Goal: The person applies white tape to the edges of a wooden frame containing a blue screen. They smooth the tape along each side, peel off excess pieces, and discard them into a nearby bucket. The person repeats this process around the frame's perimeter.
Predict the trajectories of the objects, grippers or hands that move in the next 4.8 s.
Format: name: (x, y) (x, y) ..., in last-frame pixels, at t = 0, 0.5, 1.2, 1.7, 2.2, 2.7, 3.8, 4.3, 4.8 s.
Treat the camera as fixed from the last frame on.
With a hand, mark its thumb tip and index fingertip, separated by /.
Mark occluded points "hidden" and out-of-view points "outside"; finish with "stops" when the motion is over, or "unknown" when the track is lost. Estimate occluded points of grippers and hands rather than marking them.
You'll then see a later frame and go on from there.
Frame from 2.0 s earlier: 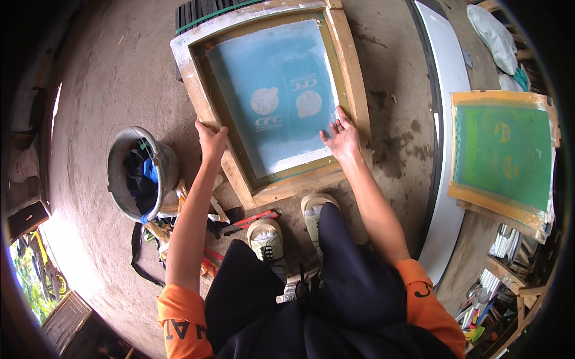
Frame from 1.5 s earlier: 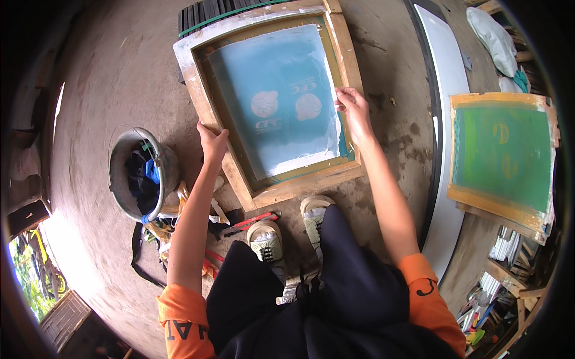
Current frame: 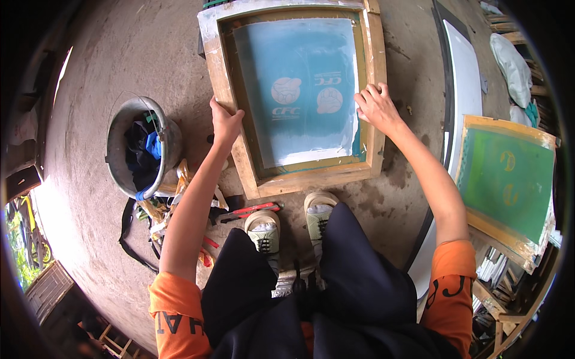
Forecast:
right hand: (360, 108)/(360, 99) (363, 104)/(358, 95) (344, 148)/(354, 136) (351, 147)/(354, 137) (351, 149)/(349, 141) (351, 146)/(349, 138) (347, 148)/(348, 141) (351, 139)/(352, 141) (390, 117)/(387, 118)

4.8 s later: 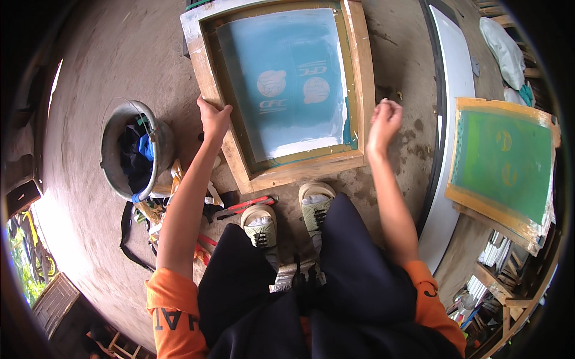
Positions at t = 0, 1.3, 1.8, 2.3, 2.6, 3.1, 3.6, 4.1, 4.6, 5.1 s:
right hand: (382, 104)/(378, 106) (331, 135)/(331, 129) (303, 149)/(301, 145) (303, 145)/(298, 142) (306, 144)/(300, 137) (339, 154)/(332, 144) (329, 148)/(331, 143) (391, 151)/(390, 145) (385, 143)/(382, 137) (388, 149)/(384, 144)

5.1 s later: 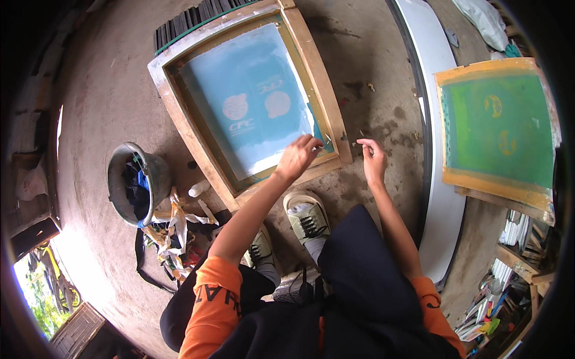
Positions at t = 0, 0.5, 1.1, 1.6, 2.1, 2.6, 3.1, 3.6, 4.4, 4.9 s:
left hand: (322, 158)/(323, 150) (327, 145)/(328, 139) (321, 141)/(322, 135) (322, 156)/(324, 152) (299, 159)/(302, 148) (301, 161)/(311, 157) (309, 159)/(306, 158) (204, 203)/(205, 199) (203, 231)/(198, 224) (200, 240)/(194, 228)
right hand: (366, 144)/(361, 141) (371, 147)/(365, 143) (366, 144)/(361, 142) (379, 149)/(374, 146) (330, 146)/(331, 142) (329, 143)/(330, 138) (333, 143)/(333, 139) (366, 155)/(363, 145) (216, 181)/(211, 181) (223, 209)/(217, 211)

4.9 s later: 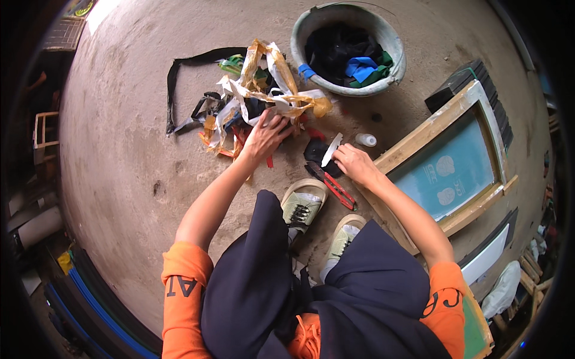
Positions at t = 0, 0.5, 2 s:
small black cloth: (319, 154) (325, 155) (388, 151)
flat white spatula stick: (332, 150) hidden (336, 127)
left hand: (278, 138)/(293, 127) (308, 157)/(312, 146) (382, 140)/(371, 144)
right hand: (339, 162)/(336, 158) (338, 143)/(336, 132) (398, 154)/(400, 156)

